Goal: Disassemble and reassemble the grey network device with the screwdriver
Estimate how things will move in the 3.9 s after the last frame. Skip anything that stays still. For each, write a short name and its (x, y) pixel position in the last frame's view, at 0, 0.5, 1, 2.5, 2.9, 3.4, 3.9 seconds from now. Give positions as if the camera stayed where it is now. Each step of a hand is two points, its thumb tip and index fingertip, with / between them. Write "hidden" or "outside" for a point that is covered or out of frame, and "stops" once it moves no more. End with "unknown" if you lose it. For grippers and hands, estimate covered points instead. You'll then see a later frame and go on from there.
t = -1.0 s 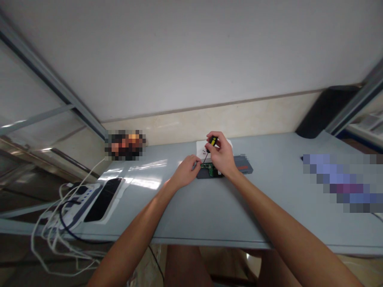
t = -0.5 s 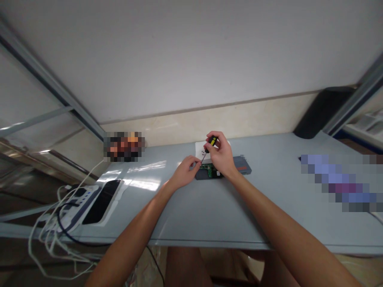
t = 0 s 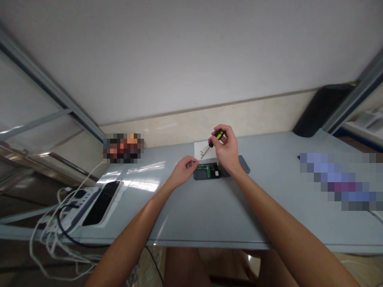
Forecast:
black and yellow screwdriver: (215, 139) (241, 132) (248, 130) (239, 161) (240, 162) (242, 172) (244, 178)
green circuit board: (209, 170) (209, 170) (209, 170) (214, 172) (222, 196) (221, 192) (216, 187)
left hand: (198, 163)/(198, 165) (201, 158)/(200, 162) (220, 150)/(216, 153) (219, 179)/(219, 163) (229, 207)/(228, 187) (214, 200)/(218, 188) (211, 196)/(214, 184)
right hand: (212, 137)/(215, 131) (238, 129)/(237, 128) (244, 130)/(246, 124) (236, 161)/(231, 159) (238, 161)/(232, 159) (238, 170)/(234, 166) (237, 175)/(236, 171)

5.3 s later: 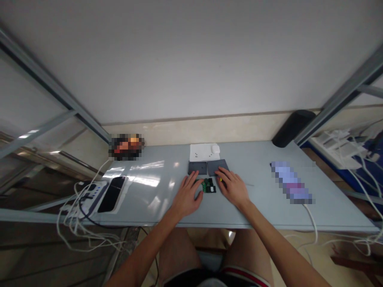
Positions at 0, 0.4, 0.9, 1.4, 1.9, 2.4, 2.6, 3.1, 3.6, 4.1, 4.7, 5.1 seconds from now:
black and yellow screwdriver: (223, 183) (223, 185) (223, 189) (224, 192) (225, 193) (225, 193) (226, 193) (226, 190) (225, 190) (225, 188) (225, 185) (227, 185)
left hand: (201, 192)/(205, 181) (199, 191)/(202, 184) (196, 197)/(196, 201) (196, 198)/(195, 204) (196, 200)/(193, 206) (195, 200)/(192, 206) (194, 199)/(192, 206) (194, 196)/(193, 203) (194, 194)/(193, 200) (194, 194)/(194, 199) (195, 193)/(194, 197) (195, 191)/(194, 196)
right hand: (219, 179)/(215, 173) (219, 182)/(217, 180) (219, 186)/(218, 187) (219, 190)/(221, 192) (220, 189)/(222, 193) (221, 189)/(222, 193) (221, 188)/(223, 192) (221, 188)/(223, 192) (221, 187)/(223, 191) (221, 186)/(223, 190) (221, 184)/(223, 188) (222, 183)/(223, 186)

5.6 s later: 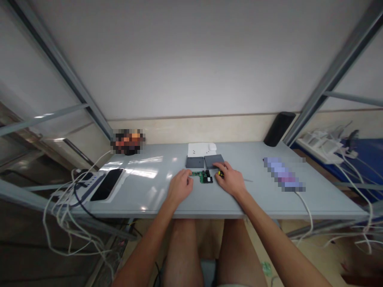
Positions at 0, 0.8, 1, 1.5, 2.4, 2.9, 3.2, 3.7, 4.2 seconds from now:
black and yellow screwdriver: (221, 174) (226, 173) (226, 173) (225, 173) (223, 178) (209, 164) stops
green circuit board: (203, 176) (203, 176) (203, 176) (203, 176) (209, 167) (201, 158) (197, 161) stops
left hand: (188, 179)/(192, 177) (189, 181)/(197, 174) (188, 179)/(196, 174) (188, 179)/(195, 174) (185, 177)/(189, 166) (185, 158)/(185, 159) (182, 159)/(186, 157) (185, 159)/(189, 158) (187, 160)/(190, 160)
right hand: (218, 174)/(214, 165) (222, 172)/(219, 165) (222, 173)/(219, 165) (222, 173)/(219, 165) (212, 174)/(213, 167) (202, 164)/(202, 159) stops

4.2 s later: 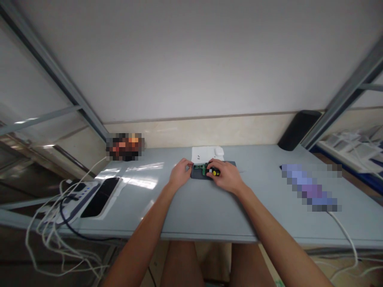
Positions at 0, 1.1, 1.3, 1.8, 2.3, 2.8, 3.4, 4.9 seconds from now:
black and yellow screwdriver: (217, 173) (216, 174) (216, 173) (229, 161) (231, 161) (235, 151) (227, 153) (230, 156)
left hand: (191, 167)/(194, 167) (192, 167)/(194, 167) (191, 168)/(194, 168) (209, 180)/(209, 167) (210, 179)/(209, 162) (210, 180)/(209, 165) (210, 180)/(210, 167) (205, 171)/(206, 171)
right hand: (208, 174)/(207, 170) (209, 178)/(208, 173) (208, 175)/(208, 172) (223, 157)/(221, 157) (228, 161)/(224, 158) (228, 142)/(229, 149) (220, 149)/(222, 153) (225, 148)/(226, 157)

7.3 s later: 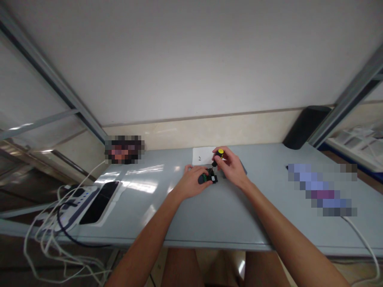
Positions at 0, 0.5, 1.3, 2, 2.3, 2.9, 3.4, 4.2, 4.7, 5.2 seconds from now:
black and yellow screwdriver: (218, 158) (216, 158) (217, 160) (220, 157) (222, 160) (224, 160) (224, 160) (223, 156) (225, 161) (226, 160)
right hand: (214, 157)/(212, 154) (212, 159)/(210, 156) (220, 150)/(208, 153) (226, 146)/(221, 151) (223, 147)/(220, 152) (224, 146)/(220, 153) (220, 148)/(225, 156) (227, 143)/(221, 148) (225, 145)/(225, 151) (220, 148)/(227, 155)

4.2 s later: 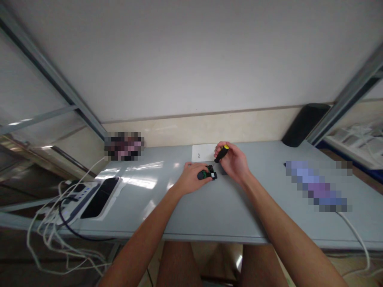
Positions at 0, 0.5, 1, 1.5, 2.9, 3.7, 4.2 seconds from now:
left hand: (211, 179)/(208, 174) (211, 179)/(209, 173) (211, 179)/(209, 174) (212, 179)/(209, 173) (199, 163)/(200, 162) stops
right hand: (226, 140)/(220, 145) (224, 142)/(224, 148) (219, 145)/(226, 151) (215, 147)/(220, 155) (223, 145)/(220, 146) stops

